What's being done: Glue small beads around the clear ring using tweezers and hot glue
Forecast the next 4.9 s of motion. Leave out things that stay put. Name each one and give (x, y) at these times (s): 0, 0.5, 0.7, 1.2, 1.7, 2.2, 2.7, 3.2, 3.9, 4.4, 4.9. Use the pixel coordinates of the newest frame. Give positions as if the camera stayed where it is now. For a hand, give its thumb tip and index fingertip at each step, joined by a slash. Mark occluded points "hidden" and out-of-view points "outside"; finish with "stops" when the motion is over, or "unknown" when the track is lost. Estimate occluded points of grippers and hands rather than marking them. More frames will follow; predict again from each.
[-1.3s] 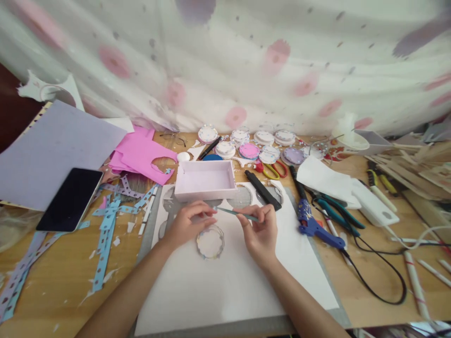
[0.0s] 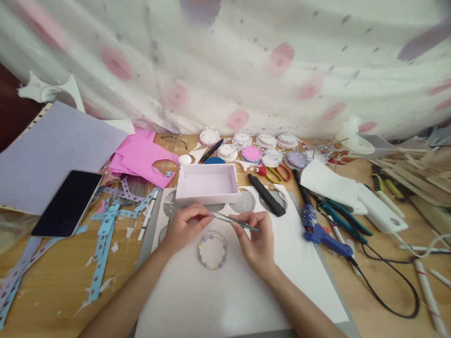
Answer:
teal tweezers: (237, 222) (241, 219) (245, 218) (239, 221) (238, 220) (238, 220) (235, 223) (240, 210) (243, 209) (249, 213) (246, 217)
left hand: (211, 216)/(213, 217) (211, 215)/(212, 217) (206, 211)/(206, 215) (205, 211)/(208, 215) (201, 220)/(218, 224) (204, 220)/(218, 224) (205, 219)/(216, 225) (210, 223)/(220, 227) (210, 225)/(221, 227) (213, 235)/(222, 226) (214, 232)/(220, 233)
right hand: (236, 222)/(250, 226) (240, 220)/(255, 224) (243, 219)/(259, 223) (240, 221)/(256, 225) (238, 221)/(254, 225) (238, 220)/(254, 224) (236, 225)/(248, 229) (238, 210)/(253, 211) (243, 206)/(243, 210) (236, 215)/(239, 214) (232, 219)/(237, 222)

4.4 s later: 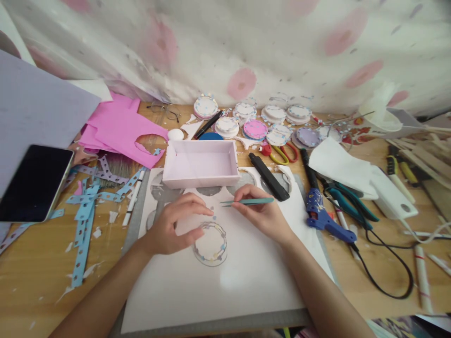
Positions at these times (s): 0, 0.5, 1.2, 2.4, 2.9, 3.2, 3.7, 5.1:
teal tweezers: (247, 202) (244, 205) (237, 208) (254, 194) (251, 195) (256, 191) (257, 190) (240, 210)
small blue bead: (214, 218) (214, 218) (214, 218) (214, 218) (229, 195) (232, 193) (232, 192) (208, 211)
left hand: (205, 226)/(215, 217) (206, 223)/(213, 224) (202, 206)/(207, 205) (202, 206)/(206, 206) (202, 206)/(206, 206) (203, 206)/(207, 206) (203, 206)/(207, 207) (203, 211)/(207, 215)
right hand: (233, 203)/(236, 203) (228, 208)/(233, 211) (220, 210)/(227, 213) (239, 191)/(242, 198) (236, 193)/(241, 199) (242, 186)/(249, 193) (244, 186)/(248, 192) (222, 207)/(225, 212)

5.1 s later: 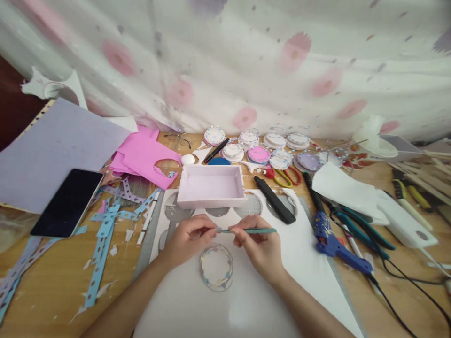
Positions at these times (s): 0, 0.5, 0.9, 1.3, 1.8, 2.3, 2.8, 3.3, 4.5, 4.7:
teal tweezers: (249, 231) (252, 220) (245, 224) (256, 220) (265, 218) (269, 221) (278, 333) (197, 315) (210, 263) (210, 260)
clear beaded ring: (216, 267) (216, 267) (216, 267) (216, 267) (216, 263) (216, 251) stops
blue hot glue gun: (333, 245) (333, 245) (333, 245) (333, 245) (333, 245) (333, 245) (333, 245) (334, 248) (278, 236) (274, 237)
small blue bead: (219, 231) (218, 230) (218, 231) (226, 220) (237, 215) (239, 217) (236, 256) (195, 248) (219, 230) (220, 227)
left hand: (214, 231)/(218, 235) (213, 230)/(217, 234) (213, 231)/(219, 236) (211, 226)/(217, 232) (218, 281)/(234, 246) (218, 265)/(233, 238) (230, 293)/(240, 308) (195, 270)/(198, 294) (214, 241)/(208, 257) (216, 239)/(209, 254)
right hand: (232, 228)/(235, 232) (240, 220)/(243, 217) (232, 225)/(236, 225) (244, 217)/(247, 219) (251, 216)/(254, 215) (256, 217)/(258, 216) (259, 299)/(250, 318) (343, 269)/(333, 246) (263, 238)/(273, 231) (259, 240)/(272, 229)

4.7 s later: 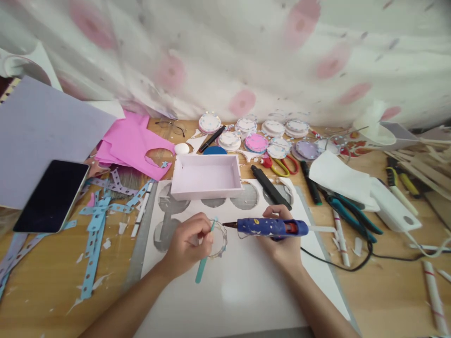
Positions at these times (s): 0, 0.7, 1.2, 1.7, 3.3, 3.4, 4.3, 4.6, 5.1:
teal tweezers: (206, 252) (207, 254) (208, 255) (207, 255) (188, 293) (198, 294) (281, 260) (268, 254) (255, 259)
blue hot glue gun: (270, 227) (270, 229) (270, 229) (268, 229) (318, 229) stops
small blue bead: (216, 219) (218, 224) (219, 224) (218, 224) (189, 235) (195, 230) (249, 220) (232, 234) (220, 243)
left hand: (211, 231)/(204, 246) (213, 237)/(206, 250) (215, 235)/(206, 252) (214, 235)/(207, 252) (189, 250)/(188, 276) (196, 250)/(199, 276) (228, 280)/(236, 228) (217, 251)/(223, 222) (214, 252)/(216, 211)

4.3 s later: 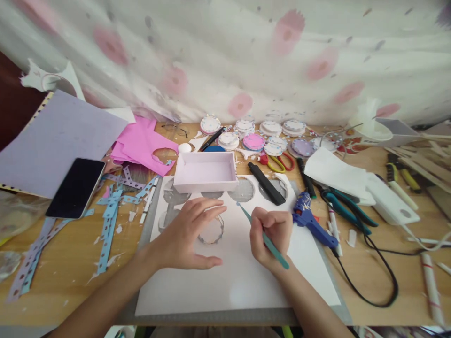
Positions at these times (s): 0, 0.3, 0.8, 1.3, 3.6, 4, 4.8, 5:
teal tweezers: (264, 237) (254, 233) (244, 238) (244, 239) (253, 215) (242, 208) (240, 207) (236, 212)
small blue bead: (238, 204) (224, 217) (215, 226) (215, 226) hidden hidden hidden hidden
left hand: (221, 256)/(227, 212) (214, 236)/(219, 210) (211, 237)/(212, 200) (211, 235)/(212, 201) (228, 259)/(230, 231) (215, 254)/(217, 212) (214, 261)/(218, 212) (207, 253)/(209, 200)
right hand: (253, 219)/(266, 231) (244, 218)/(255, 225) (232, 226)/(242, 230) (232, 228)/(241, 231) (243, 204)/(246, 209) (231, 202)/(236, 202) (229, 207)/(233, 208) (227, 210)/(230, 211)

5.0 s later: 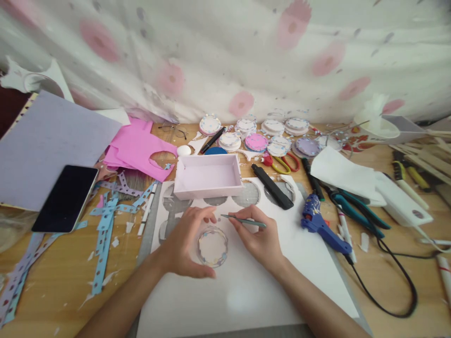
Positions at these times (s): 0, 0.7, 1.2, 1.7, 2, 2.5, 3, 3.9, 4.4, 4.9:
pale pink box: (208, 176) (209, 185) (213, 188) (215, 188) (216, 187) (216, 189) (217, 187) (206, 181) stops
teal tweezers: (244, 221) (258, 217) (249, 217) (219, 203) (218, 202) (222, 205) (221, 200) (248, 209) (238, 214) (235, 217)
left hand: (215, 270)/(214, 208) (198, 216)/(198, 213) (198, 215)/(196, 217) (197, 214)/(196, 218) (197, 215)/(196, 218) (198, 214)/(196, 218) (197, 216)/(196, 219) (194, 208)/(192, 198) (203, 218)/(207, 217) (203, 217)/(205, 220)
right hand: (233, 218)/(237, 220) (245, 215)/(252, 214) (241, 217)/(243, 213) (212, 205)/(215, 206) (212, 205)/(216, 206) (218, 207)/(223, 209) (217, 204)/(216, 203) (241, 207)/(258, 210) (233, 213)/(251, 216) (229, 216)/(247, 219)

